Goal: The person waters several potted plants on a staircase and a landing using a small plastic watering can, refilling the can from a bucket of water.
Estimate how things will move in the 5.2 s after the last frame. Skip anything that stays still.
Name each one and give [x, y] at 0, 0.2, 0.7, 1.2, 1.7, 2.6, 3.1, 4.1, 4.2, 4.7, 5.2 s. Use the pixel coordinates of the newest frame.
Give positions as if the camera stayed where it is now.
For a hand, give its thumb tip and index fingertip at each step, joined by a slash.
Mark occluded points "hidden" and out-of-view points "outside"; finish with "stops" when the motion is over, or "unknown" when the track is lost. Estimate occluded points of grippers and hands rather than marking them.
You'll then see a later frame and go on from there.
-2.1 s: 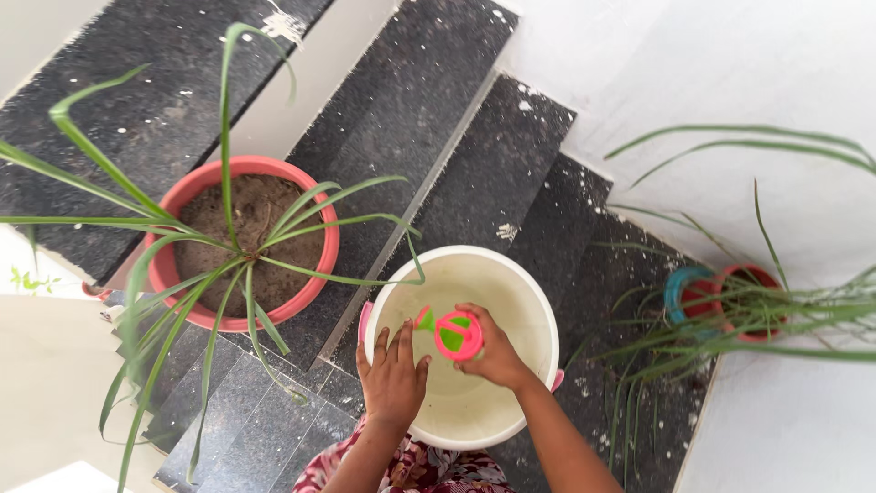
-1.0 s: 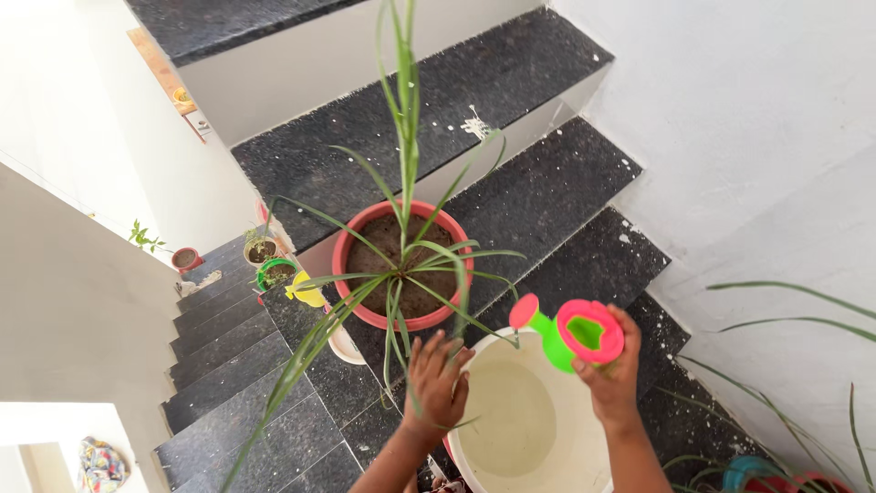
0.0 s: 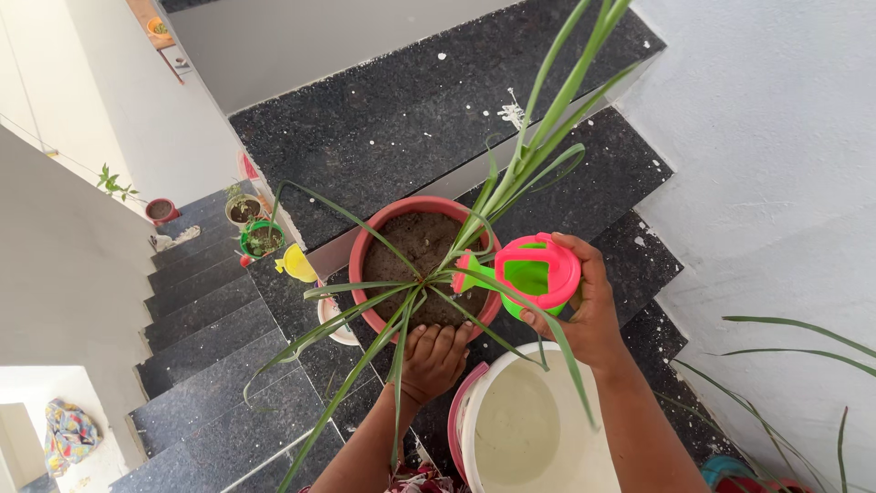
small green and pink watering can: [528, 277] [520, 269] [505, 239] [511, 241] [522, 232] [515, 203] [491, 184] [477, 170] [497, 167] [633, 307] [589, 421]
left hand: [463, 347]/[467, 323] [465, 349]/[468, 326] [471, 347]/[467, 324] [467, 343]/[469, 323] [467, 343]/[470, 323] [472, 337]/[471, 327] [472, 337]/[473, 328] [471, 325]/[467, 320] [465, 330]/[470, 316] [468, 339]/[474, 314] [495, 368]/[491, 325]
right hand: [520, 314]/[556, 238] [516, 309]/[547, 230] [503, 286]/[526, 199] [513, 288]/[527, 206] [521, 277]/[535, 195] [515, 249]/[515, 164] [495, 232]/[490, 149] [487, 215]/[500, 103] [500, 217]/[531, 96] [635, 341]/[693, 281] [583, 429]/[612, 388]

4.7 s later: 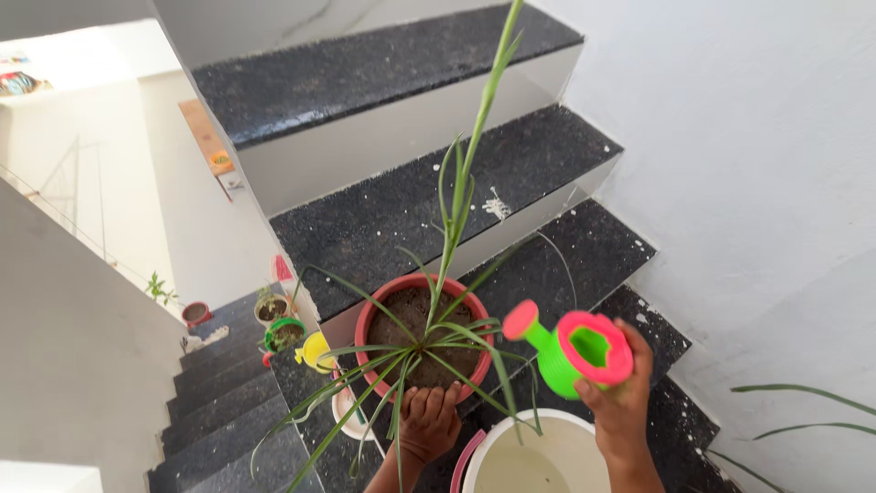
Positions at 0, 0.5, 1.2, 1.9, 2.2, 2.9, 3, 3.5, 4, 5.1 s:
small green and pink watering can: [575, 355] [582, 487] outside outside outside [657, 476] [668, 457] [619, 353] [550, 297] [648, 392]
left hand: [452, 408]/[455, 382] [477, 433]/[468, 389] [502, 449]/[499, 402] [497, 455]/[491, 410] [489, 455]/[486, 410] [501, 427]/[504, 385] [501, 425]/[503, 381] [506, 405]/[504, 362] [512, 383]/[517, 350] [512, 404]/[515, 370]
right hand: [579, 383]/[619, 329] outside/[598, 450] outside outside/[581, 489] outside/[585, 475] outside/[680, 449] [670, 485]/[693, 426] [618, 381]/[636, 313] [552, 328]/[561, 261] [660, 422]/[683, 372]

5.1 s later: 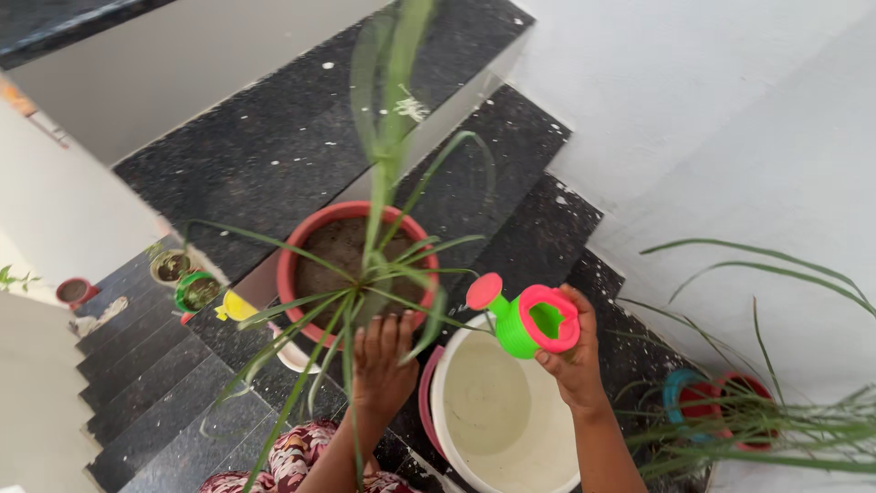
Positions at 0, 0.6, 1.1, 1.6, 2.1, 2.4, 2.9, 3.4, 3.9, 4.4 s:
small green and pink watering can: [531, 322] [499, 416] [461, 425] [507, 473] outside outside outside outside outside outside
white bucket with pink handle: [512, 403] [505, 414] [504, 447] outside outside outside outside outside [599, 483] [593, 469]
left hand: [406, 349]/[404, 314] [429, 434]/[406, 402] [423, 455]/[410, 404] [438, 471]/[436, 419] outside/[541, 463] outside/[571, 480] outside/[542, 459] [507, 477]/[503, 421] [518, 447]/[515, 397] [511, 434]/[505, 388]
right hand: [539, 353]/[567, 294] [495, 431]/[506, 397] [459, 419]/[478, 422] outside/[520, 469] outside outside outside outside outside outside

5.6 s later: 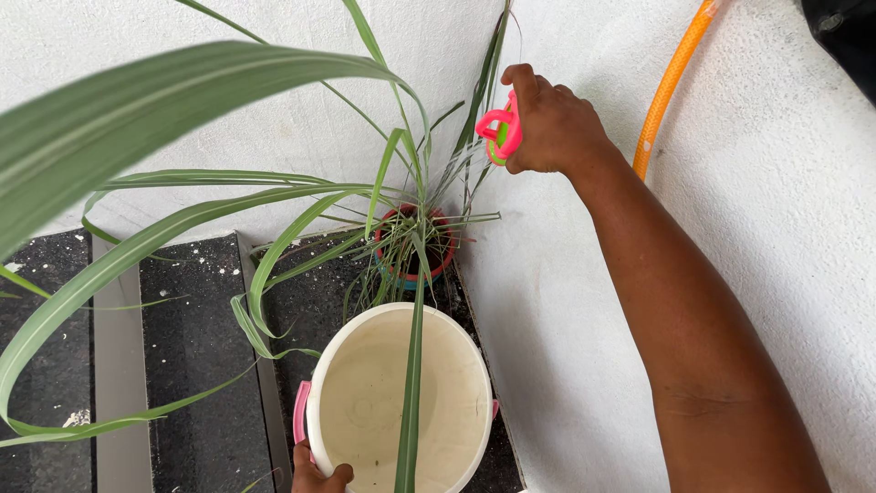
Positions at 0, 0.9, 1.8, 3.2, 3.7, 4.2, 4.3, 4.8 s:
small green and pink watering can: [502, 133] [505, 137] [526, 163] outside outside outside outside outside
white bucket with pink handle: [400, 403] [400, 405] [405, 408] [344, 484] outside outside outside outside
left hand: [345, 463]/[318, 435] [345, 464]/[321, 434] [350, 463]/[324, 432] outside outside outside outside outside
right hand: [515, 172]/[512, 83] [528, 173]/[506, 86] [504, 195]/[550, 142] [438, 418]/[447, 425] [353, 414]/[353, 429] [215, 473]/outside outside outside

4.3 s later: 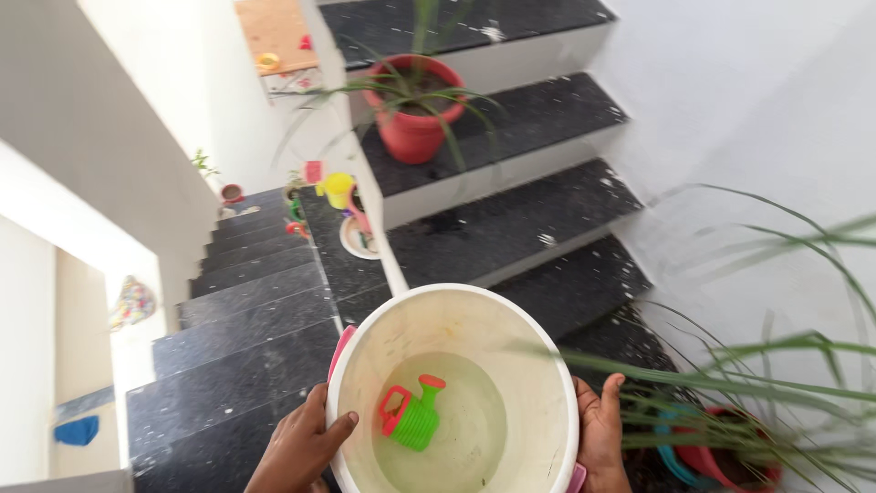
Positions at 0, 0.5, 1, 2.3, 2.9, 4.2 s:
small green and pink watering can: [412, 418] [282, 339] [219, 270] [196, 201] [205, 132] [163, 99]
white bucket with pink handle: [452, 404] [302, 319] [219, 254] [197, 178] [209, 119] [183, 75]
left hand: [354, 417]/[333, 401] [208, 370]/[200, 367] [135, 322]/[133, 332] [143, 239]/[130, 247] [154, 156]/[147, 166] [119, 85]/[123, 82]
right hand: [619, 380]/[551, 382] [388, 253]/[383, 267] [293, 177]/[298, 192] [244, 105]/[249, 119] [257, 72]/[262, 81] [245, 51]/[250, 57]

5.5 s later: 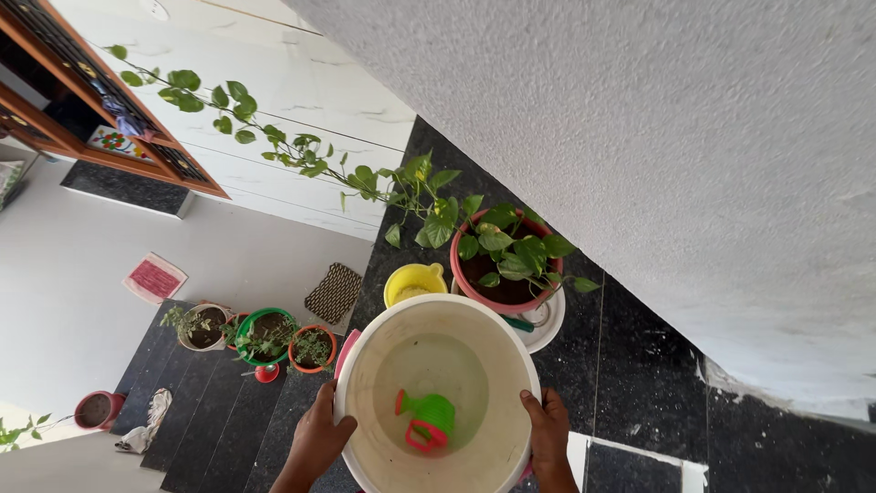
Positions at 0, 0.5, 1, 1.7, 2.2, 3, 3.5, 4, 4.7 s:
small green and pink watering can: [428, 419] [436, 384] [428, 391] [428, 391] [428, 391] [415, 409] [423, 381] [425, 373] [438, 377]
white bucket with pink handle: [437, 397] [457, 385] [453, 384] [448, 383] [445, 394] [431, 405] stops
left hand: [350, 421]/[334, 383] [380, 361]/[369, 348] [377, 371]/[382, 321] [374, 349]/[381, 297] [394, 314]/[403, 298] [412, 317]/[431, 288] [412, 314]/[434, 289] [413, 315]/[435, 290] [413, 308]/[450, 286]
right hand: [524, 393]/[525, 399] [537, 392]/[534, 393] [526, 389]/[538, 348] [540, 385]/[546, 338] [535, 425]/[548, 376] [427, 436]/[416, 384] [406, 408]/[448, 374] [414, 382]/[452, 361] [425, 416]/[451, 357]

